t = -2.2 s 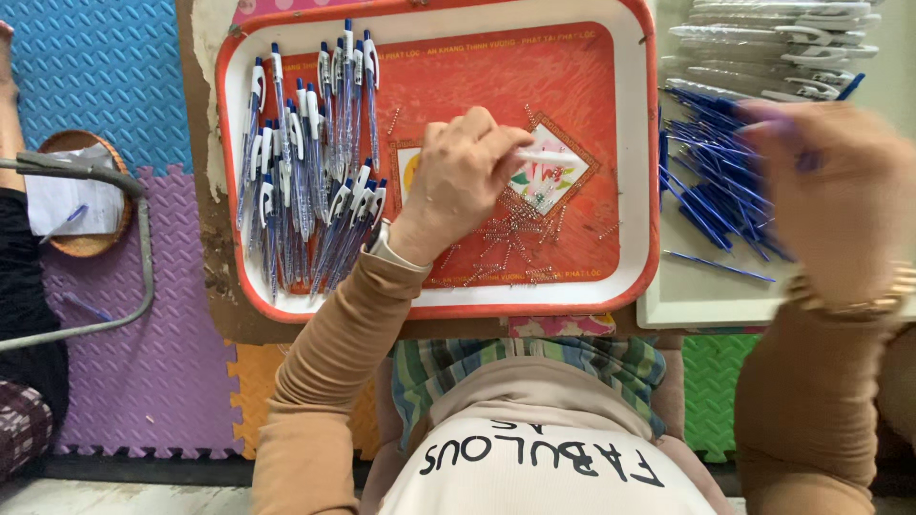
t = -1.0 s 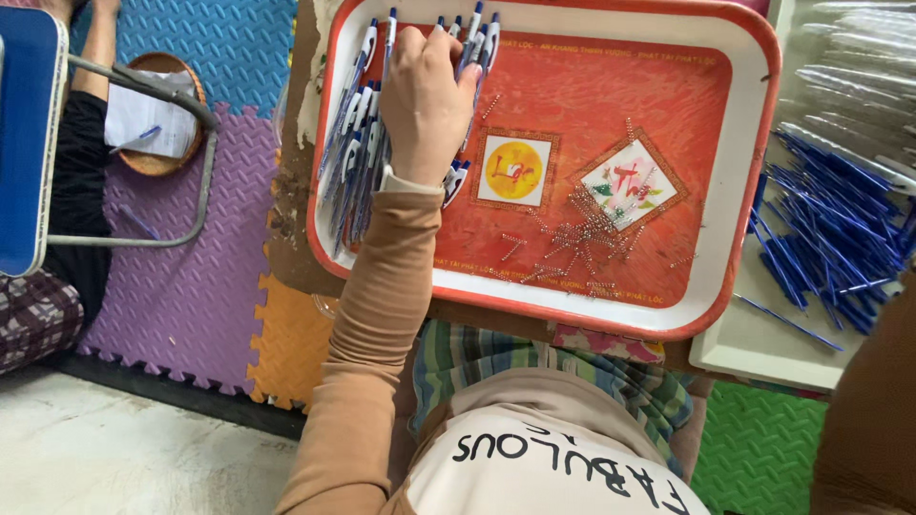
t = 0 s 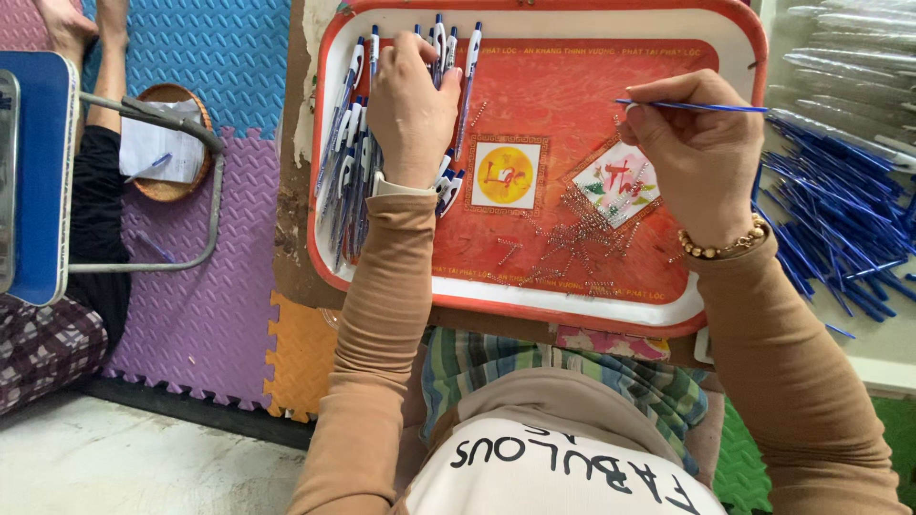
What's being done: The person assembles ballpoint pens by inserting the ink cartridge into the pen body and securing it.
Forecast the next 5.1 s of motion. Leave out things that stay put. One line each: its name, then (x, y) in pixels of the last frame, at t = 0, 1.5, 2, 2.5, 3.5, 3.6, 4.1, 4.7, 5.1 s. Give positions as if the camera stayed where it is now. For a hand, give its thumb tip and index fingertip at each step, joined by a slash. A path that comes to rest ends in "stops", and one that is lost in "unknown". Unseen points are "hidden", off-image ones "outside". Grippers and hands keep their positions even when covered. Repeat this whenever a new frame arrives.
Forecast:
clear pen with white clip: hidden (605, 121) (607, 125) (595, 101) (585, 120) (575, 117) (562, 132) (568, 139) (581, 140)
thin blue ink refill: (690, 106) (688, 151) (676, 163) (740, 119) (837, 83) (854, 82) outside (867, 86) outside
blue ink refill with plunger: hidden hidden hidden hidden (721, 80) (730, 77) (760, 77) (662, 93) hidden
left hand: (454, 71)/(429, 59) (601, 144)/(609, 88) (608, 146)/(607, 95) (585, 122)/(603, 85) (580, 125)/(596, 110) (566, 119)/(585, 107) (561, 130)/(577, 117) (594, 145)/(561, 160) (591, 148)/(601, 113)
right hand: (634, 106)/(635, 99) (621, 127)/(640, 138) (623, 135)/(633, 148) (716, 88)/(654, 89) (838, 40)/(808, 37) (863, 35)/(836, 40) (901, 28)/(901, 2) (802, 56)/(791, 62) outside/(912, 109)

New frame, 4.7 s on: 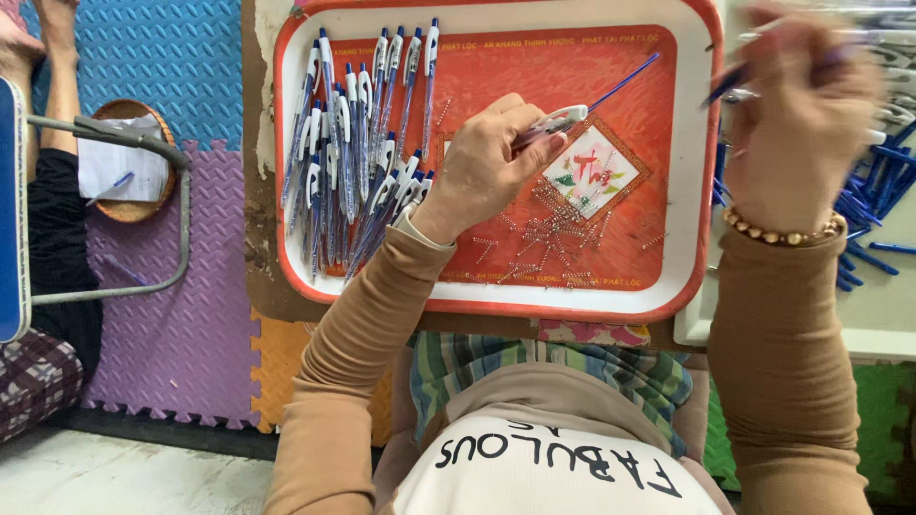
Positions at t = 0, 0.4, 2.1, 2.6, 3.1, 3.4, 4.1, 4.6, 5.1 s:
clear pen with white clip: (408, 83) (408, 83) (408, 83) (408, 76) (573, 58) (579, 83) (579, 96) stops
thin blue ink refill: (823, 63) outside hidden (749, 68) (708, 76) (690, 91) (676, 80) (682, 85) (684, 81)
left hand: (561, 138)/(530, 155) (558, 142)/(565, 105) (386, 126)/(377, 119) (409, 96)/(393, 94) (560, 93)/(570, 39) (567, 115)/(584, 61) (571, 127)/(587, 69) (572, 128)/(586, 71) (580, 123)/(583, 72)
right hand: (759, 36)/(748, 43) (872, 71)/(868, 83) unknown

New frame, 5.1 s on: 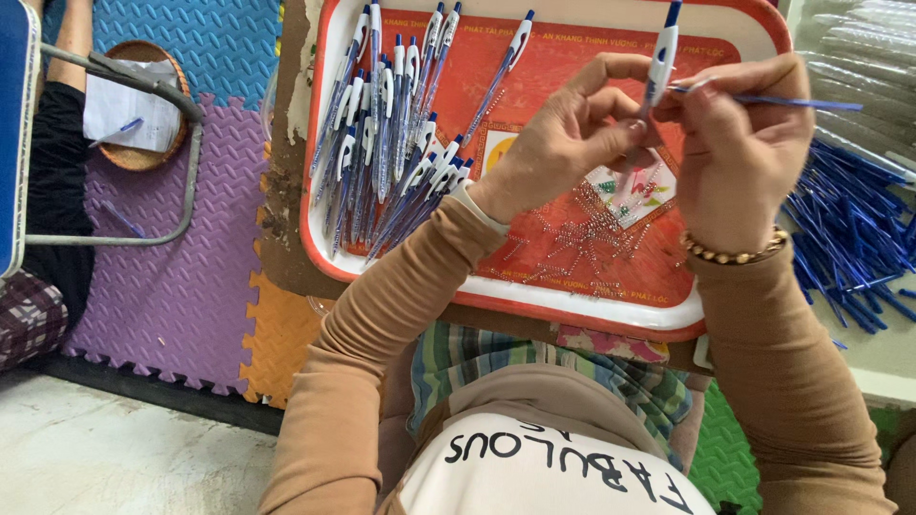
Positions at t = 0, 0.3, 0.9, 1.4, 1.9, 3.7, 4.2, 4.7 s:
clear pen with white clip: (653, 94) (629, 94) (618, 109) (631, 108) (514, 85) hidden hidden hidden
clear pen with white clip: (504, 69) (504, 69) (504, 69) (504, 69) (504, 69) (504, 69) (504, 69) (545, 88)
thin blue ink refill: (766, 99) (785, 66) (887, 81) (708, 90) (743, 92) hidden hidden hidden
blue ink refill with plunger: hidden hidden (791, 45) (662, 145) (644, 108) hidden hidden hidden
left hand: (644, 128)/(657, 75) (607, 110)/(644, 76) (602, 119)/(630, 100) (638, 71)/(615, 89) (495, 86)/(514, 64) (536, 76)/(549, 52) (490, 62)/(486, 52) (535, 104)/(538, 61)
right hand: (714, 80)/(719, 91) (753, 46)/(712, 58) (861, 22)/(834, 32) (682, 72)/(622, 106) (657, 114)/(657, 123) unknown

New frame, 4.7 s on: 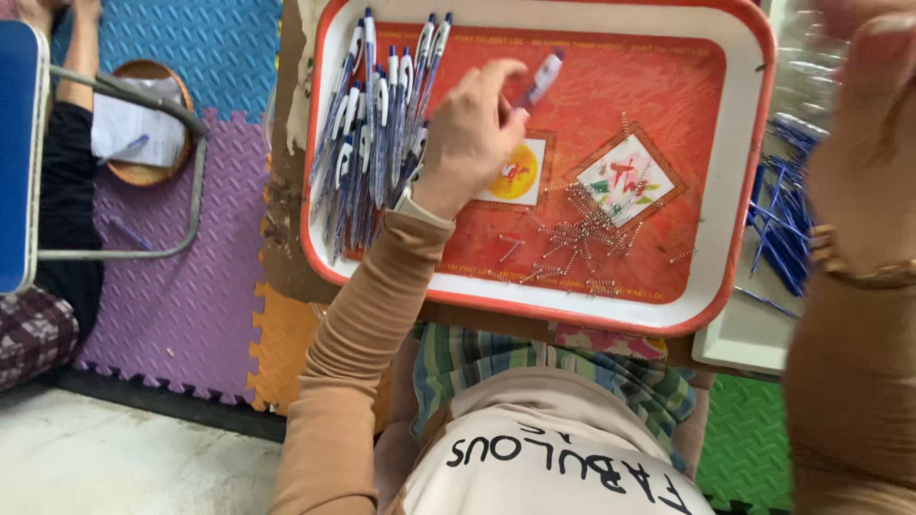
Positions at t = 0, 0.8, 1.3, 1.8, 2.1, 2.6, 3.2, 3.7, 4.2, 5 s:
clear pen with white clip: (525, 100) (584, 123) (582, 124) (583, 126) (574, 108) (595, 133) (622, 122) (618, 120) (610, 129) (580, 88)
thin blue ink refill: hidden (686, 133) (665, 146) (645, 161) (707, 132) (723, 110) (747, 97) (741, 78) (674, 106) (725, 93)
blue ink refill with plunger: hidden hidden hidden hidden hidden hidden hidden (683, 119) (641, 151) (642, 110)
left hand: (520, 114)/(522, 72) (581, 153)/(594, 95) (582, 153)/(593, 100) (584, 156)/(595, 108) (574, 138)/(595, 94) (575, 148)/(610, 128) (571, 147)/(610, 138) (559, 133)/(579, 115) (561, 121)/(582, 121) (544, 121)/(547, 103)

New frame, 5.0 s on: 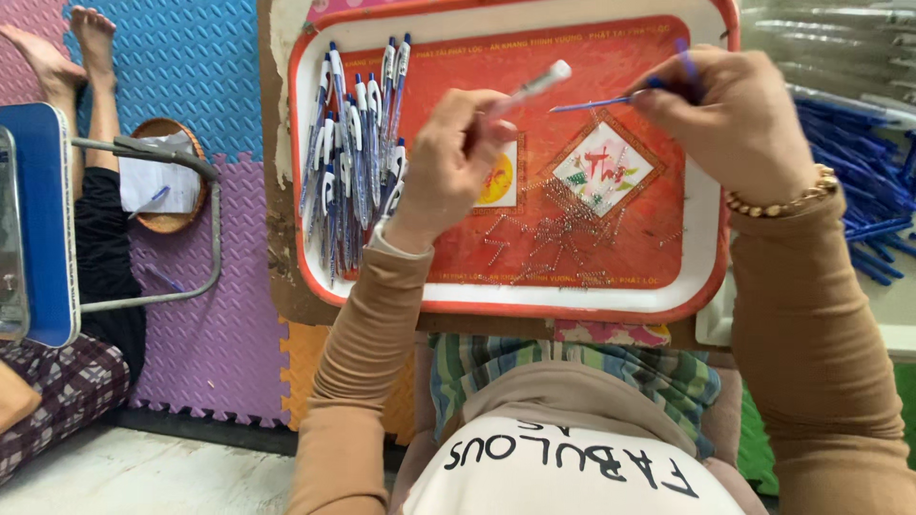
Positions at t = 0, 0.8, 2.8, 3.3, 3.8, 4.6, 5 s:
clear pen with white clip: (512, 97) (552, 134) hidden hidden hidden hidden hidden
clear pen with white clip: (399, 89) (399, 89) (399, 89) (399, 89) (443, 79) (552, 136) (553, 141)
thin blue ink refill: (688, 72) (628, 133) hidden (653, 116) (639, 104) (663, 120) (652, 166)
blue ink refill with plunger: (608, 102) (568, 118) hidden hidden hidden hidden hidden
left hand: (505, 128)/(508, 110) (536, 149)/(522, 158) (406, 95)/(409, 99) (414, 101)/(387, 98) (440, 91)/(435, 80) (555, 136)/(569, 73) (551, 144)/(568, 85)
right hand: (639, 100)/(638, 107) (595, 115)/(589, 108) (915, 73)/(863, 49) (598, 107)/(587, 122) (579, 112)/(588, 99) (598, 118)/(624, 117) (585, 141)/(610, 155)

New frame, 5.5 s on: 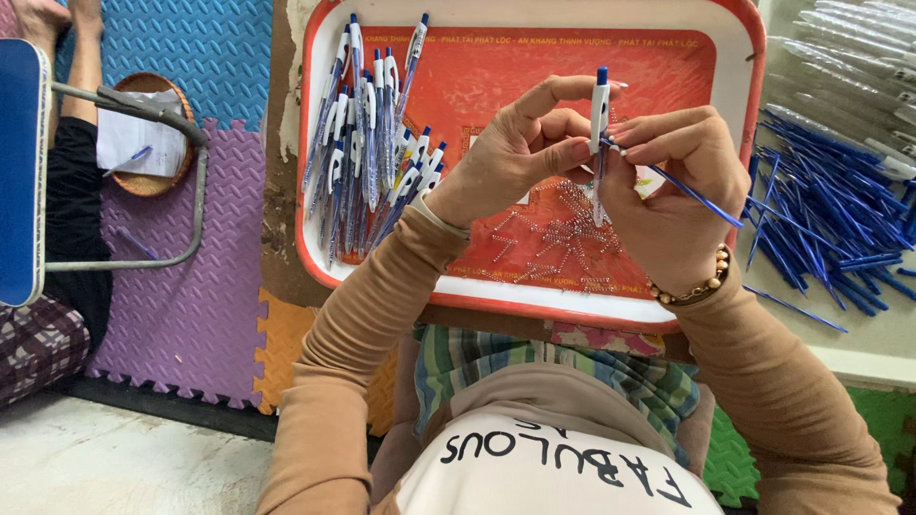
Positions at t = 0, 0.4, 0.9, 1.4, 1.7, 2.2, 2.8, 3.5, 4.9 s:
clear pen with white clip: (598, 143) (601, 128) (595, 129) (609, 139) (601, 141) (537, 161) (530, 174) (603, 144) (628, 149)
thin blue ink refill: (678, 183) (636, 208) (725, 131) (752, 101) (849, 86) (837, 81) (799, 70) (799, 73) outside
blue ink refill with plunger: hidden hidden hidden (672, 104) (736, 91) (720, 100) (681, 111) (682, 114) outside
left hand: (585, 148)/(607, 92) (591, 142)/(611, 78) (579, 137)/(610, 90) (585, 133)/(620, 101) (584, 145)/(609, 107) (525, 162)/(540, 143) (504, 165)/(505, 167) (598, 173)/(566, 147) (606, 148)/(615, 148)
right hand: (615, 146)/(638, 164) (613, 144)/(612, 165) (717, 91)/(654, 94) (720, 74)/(697, 86) (859, 50)/(819, 41) (856, 41)/(816, 41) (788, 48)/(759, 48) (785, 51)/(751, 60) (872, 169)/(884, 161)

